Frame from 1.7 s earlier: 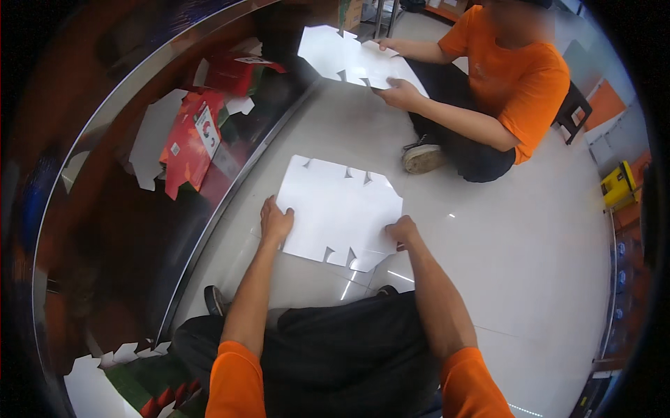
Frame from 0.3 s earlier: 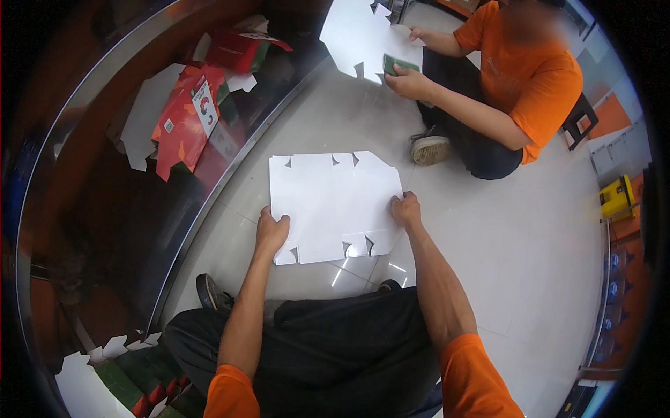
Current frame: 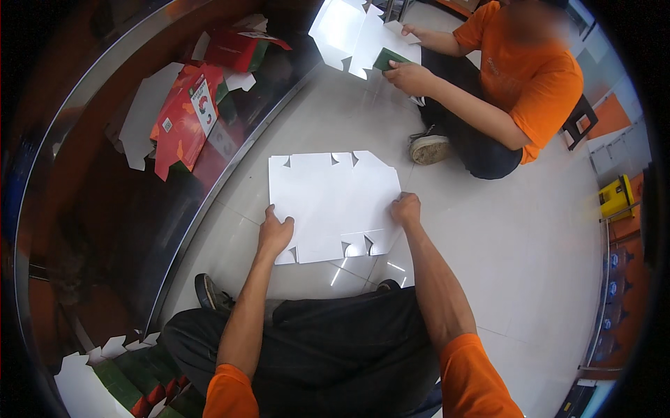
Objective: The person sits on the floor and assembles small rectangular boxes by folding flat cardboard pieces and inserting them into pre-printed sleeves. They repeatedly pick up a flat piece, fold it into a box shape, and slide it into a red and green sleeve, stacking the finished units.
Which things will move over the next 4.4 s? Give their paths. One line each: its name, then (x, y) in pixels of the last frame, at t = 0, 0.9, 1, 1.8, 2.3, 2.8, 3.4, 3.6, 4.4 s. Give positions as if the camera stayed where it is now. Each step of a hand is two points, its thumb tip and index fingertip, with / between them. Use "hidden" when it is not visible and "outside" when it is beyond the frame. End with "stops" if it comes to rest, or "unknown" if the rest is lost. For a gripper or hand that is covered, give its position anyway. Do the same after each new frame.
bunch of white cardboard box blanks with red and green backs: (335, 207) (333, 206) (334, 206) (334, 206) (335, 205) (333, 201) (335, 170) (340, 177) (355, 184)
left hand: (288, 220)/(268, 206) (289, 219)/(271, 205) (289, 220)/(271, 206) (291, 220)/(273, 206) (292, 220)/(274, 206) (285, 216)/(266, 205) (270, 192)/(264, 176) (273, 194)/(268, 180) (272, 189)/(260, 164)
right hand: (394, 201)/(397, 200) (393, 203)/(402, 200) (394, 203)/(402, 199) (391, 201)/(404, 196) (391, 201)/(406, 195) (386, 198)/(399, 193) (413, 180)/(411, 169) (400, 198)/(403, 177) (431, 223)/(434, 208)

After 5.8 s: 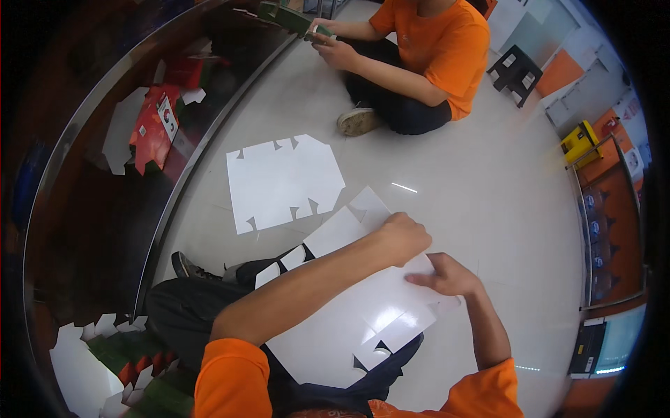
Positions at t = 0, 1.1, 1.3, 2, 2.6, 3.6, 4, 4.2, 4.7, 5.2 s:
bunch of white cardboard box blanks with red and green backs: (351, 303) (338, 297) (334, 300) (329, 292) (328, 290) (328, 291) (327, 290) (325, 290) (335, 289) (397, 287)
left hand: (395, 253)/(409, 246) (278, 309)/(267, 296) (276, 315)/(266, 301) (262, 289)/(254, 274) (257, 290)/(251, 274) (257, 291)/(251, 275) (257, 291)/(250, 275) (257, 291)/(250, 275) (257, 291)/(250, 274) (271, 295)/(268, 283)
right hand: (418, 276)/(413, 263) (415, 297)/(419, 281) (414, 293)/(417, 279) (412, 262)/(425, 245) (413, 264)/(428, 249) (413, 265)/(428, 250) (412, 266)/(429, 250) (409, 267)/(428, 250) (412, 274)/(425, 257) (473, 289)/(478, 264)

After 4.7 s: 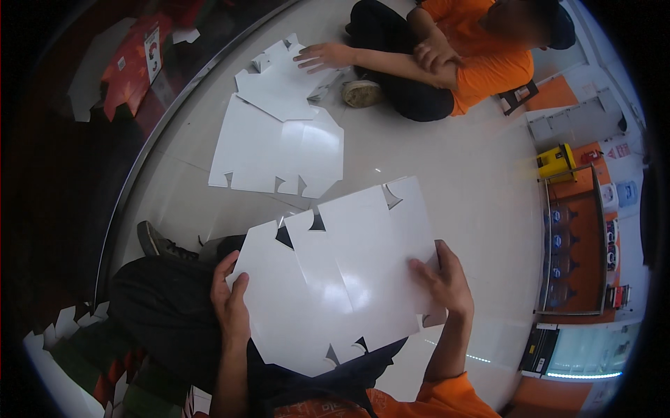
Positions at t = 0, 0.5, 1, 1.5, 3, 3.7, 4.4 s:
bunch of white cardboard box blanks with red and green backs: (337, 276) (389, 274) (361, 306) (344, 299) (341, 268) stops
white die-cut cardboard blank: hidden (273, 291) (290, 173) (285, 147) (275, 151) stops
left hand: (245, 276)/(236, 253) (261, 280)/(255, 264) (230, 124)/(226, 112) (234, 122)/(219, 105) (272, 283)/(251, 265) (248, 284)/(254, 262) (265, 277)/(266, 263)
right hand: (416, 266)/(426, 248) (469, 285)/(469, 261) (433, 300)/(426, 279) (415, 299)/(416, 279) (419, 248)/(439, 223) (434, 251)/(447, 231) (346, 94)/(354, 89)

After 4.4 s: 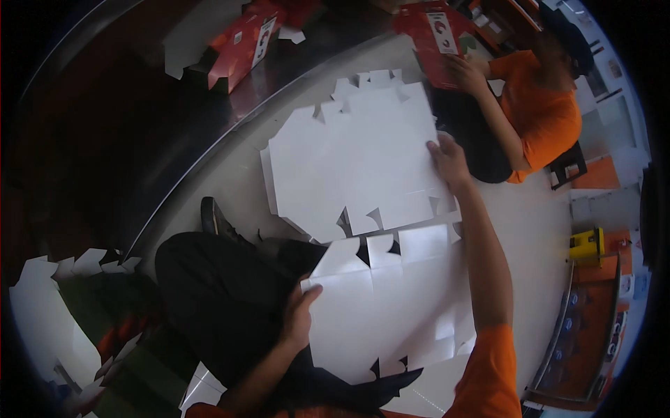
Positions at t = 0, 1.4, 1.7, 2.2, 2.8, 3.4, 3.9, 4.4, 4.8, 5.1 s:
bunch of white cardboard box blanks with red and green backs: (385, 303) (392, 306) (390, 305) (392, 307) (393, 308) (437, 308) (439, 308) (399, 316) (394, 318) (368, 346)
white die-cut cardboard blank: (361, 162) (333, 179) stops
left hand: (316, 288)/(318, 276) (327, 297)/(313, 274) (326, 297)/(313, 276) (319, 296)/(318, 277) (332, 300)/(323, 280) (382, 382)/(409, 335) (390, 379)/(412, 340) (317, 307)/(339, 286) (295, 296)/(332, 276) (321, 295)/(328, 274)
right hand: (429, 143)/(435, 139) (461, 304)/(461, 298) (460, 309)/(477, 292) (470, 319)/(483, 300) (459, 318)/(479, 302) (453, 313)/(472, 296) (453, 313)/(472, 296) (462, 311)/(481, 296) (486, 323)/(498, 312) (505, 203)/(512, 194)

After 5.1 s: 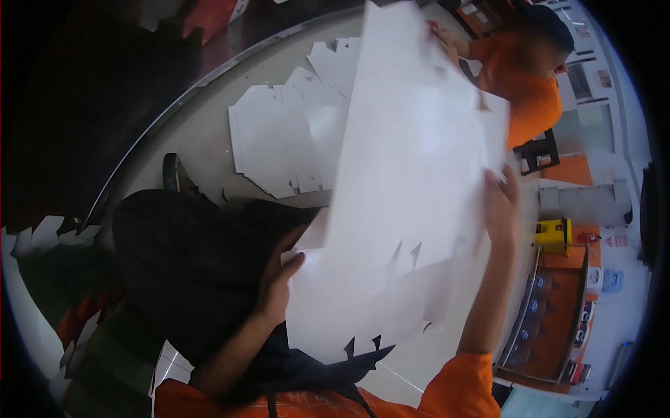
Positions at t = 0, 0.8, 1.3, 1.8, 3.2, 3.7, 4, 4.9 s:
bunch of white cardboard box blanks with red and green backs: (345, 313) (373, 278) (371, 273) (358, 283) (350, 307) (347, 305) (398, 270) (372, 284)
white die-cut cardboard blank: (414, 167) (328, 151) stops
left hand: (296, 255)/(302, 234) (315, 261)/(304, 237) (305, 260)/(289, 234) (304, 286)/(285, 263) (391, 264)/(400, 252) (403, 248)/(418, 213) (333, 275)/(330, 246) (336, 237)/(348, 230)
right hand: (489, 175)/(495, 168) (451, 277)/(453, 265) (435, 279)/(434, 272) (423, 286)/(427, 280) (392, 299)/(399, 301) (405, 296)/(411, 285) (461, 283)/(460, 270) (362, 339)/(371, 313)

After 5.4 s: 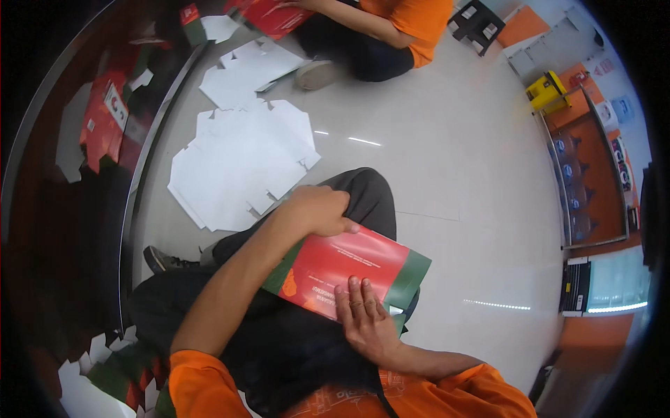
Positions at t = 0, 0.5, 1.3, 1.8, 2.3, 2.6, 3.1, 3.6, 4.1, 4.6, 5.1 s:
bunch of white cardboard box blanks with red and green backs: (348, 270) (344, 266) (337, 271) (332, 272) (327, 259) (324, 261) (326, 263) (324, 277) (332, 267) (325, 274) (326, 277)
left hand: (345, 227)/(329, 212) (331, 232)/(329, 222) (337, 232)/(332, 224) (258, 282)/(243, 265) (255, 225)/(238, 202) (259, 238)/(244, 216) (269, 242)/(255, 213) (278, 241)/(265, 216) (276, 231)/(264, 213) (274, 234)/(262, 216) (272, 235)/(261, 218)
right hand: (351, 313)/(345, 291) (363, 296)/(364, 270) (373, 240)/(385, 240) (422, 276)/(403, 248) (404, 280)/(400, 267) (411, 242)/(430, 193) (371, 222)/(368, 197) (380, 236)/(385, 226) (386, 225)/(382, 208) (384, 231)/(392, 222) (389, 241)/(382, 230)

